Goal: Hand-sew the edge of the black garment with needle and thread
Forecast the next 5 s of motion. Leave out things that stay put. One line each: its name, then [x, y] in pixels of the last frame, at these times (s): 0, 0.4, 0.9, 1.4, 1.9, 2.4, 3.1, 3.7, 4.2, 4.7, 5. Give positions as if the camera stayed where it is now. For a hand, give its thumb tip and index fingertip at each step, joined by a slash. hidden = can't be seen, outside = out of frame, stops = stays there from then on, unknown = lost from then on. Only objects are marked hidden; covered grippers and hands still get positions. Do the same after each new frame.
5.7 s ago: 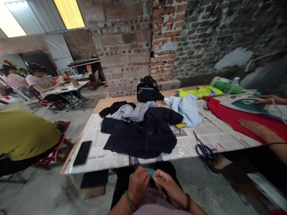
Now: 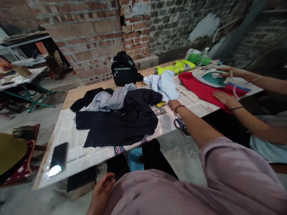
black garment: [128, 121] [128, 121] [128, 121] [128, 121] [128, 121] [126, 122] [132, 124] [133, 123] [122, 115] [128, 125] [128, 125]
left hand: [117, 180]/[116, 177] [144, 168]/[146, 168] [139, 164]/[142, 163] [165, 159]/[170, 157] [126, 157]/[129, 153] [87, 145]/[85, 142] [93, 184]/[91, 185] [92, 155]/[93, 154] [63, 144]/[66, 141] [78, 170]/[76, 164] [83, 165]/[78, 160]
right hand: [167, 105]/[166, 105] [163, 101]/[162, 101] [164, 103]/[161, 100] [169, 163]/[172, 175] [182, 165]/[180, 163] [141, 135]/[139, 131] [151, 143]/[149, 143] [152, 135]/[150, 135] [147, 117]/[145, 117] [150, 144]/[148, 142] [147, 137]/[143, 135]

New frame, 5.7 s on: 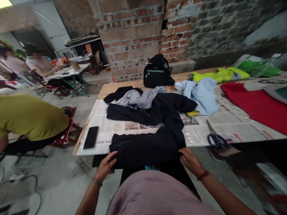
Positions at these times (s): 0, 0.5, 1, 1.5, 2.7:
black garment: [164, 128] [165, 128] [150, 122] stops
left hand: [116, 160]/[117, 153] [109, 157]/[111, 154] [111, 128]/[111, 127] [117, 137]/[111, 129] unknown
right hand: [184, 155]/[178, 152] [196, 141]/[193, 138] [174, 118]/[173, 112] [175, 144]/[173, 139] [174, 136]/[173, 134]

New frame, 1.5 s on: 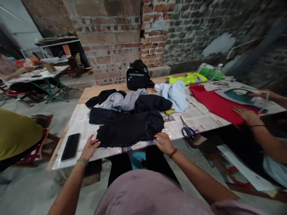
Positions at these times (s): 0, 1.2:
right hand: [156, 141]/[154, 137] [155, 134]/[154, 132]

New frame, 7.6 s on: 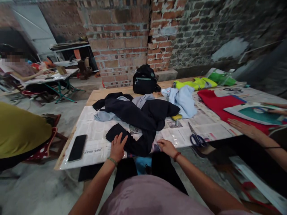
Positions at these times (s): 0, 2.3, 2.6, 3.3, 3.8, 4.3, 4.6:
black garment: [143, 119] [147, 125] [144, 126] [152, 133] [144, 129] [148, 128] [141, 121]
left hand: [120, 147]/[126, 138] [91, 145]/[96, 141] [82, 155]/[82, 154] [111, 159]/[108, 149] [107, 146]/[105, 142] [108, 148]/[107, 147] [102, 122]/[100, 120]
right hand: [159, 142]/[157, 142] [160, 113]/[160, 114] [168, 135]/[166, 133] [178, 150]/[176, 148] [150, 134]/[146, 132] [156, 134]/[155, 132] [166, 108]/[165, 108]

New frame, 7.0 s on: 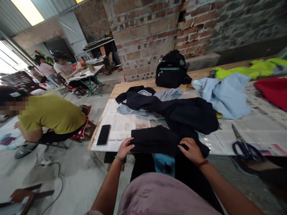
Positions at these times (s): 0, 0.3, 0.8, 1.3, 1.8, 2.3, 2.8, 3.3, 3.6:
left hand: [134, 145]/[134, 139] [135, 145]/[135, 144] [134, 142]/[135, 140] [136, 147]/[137, 144] [136, 159]/[137, 144] [133, 152]/[140, 143] [139, 147]/[140, 151] [139, 151]/[140, 151] [139, 152]/[140, 148]
right hand: [179, 145]/[180, 145] [179, 145]/[180, 145] [180, 143]/[181, 144] [179, 144]/[180, 144] [180, 142]/[181, 143] [178, 136]/[179, 139] [159, 146]/[157, 137] [143, 148]/[141, 146] [145, 147]/[144, 148]

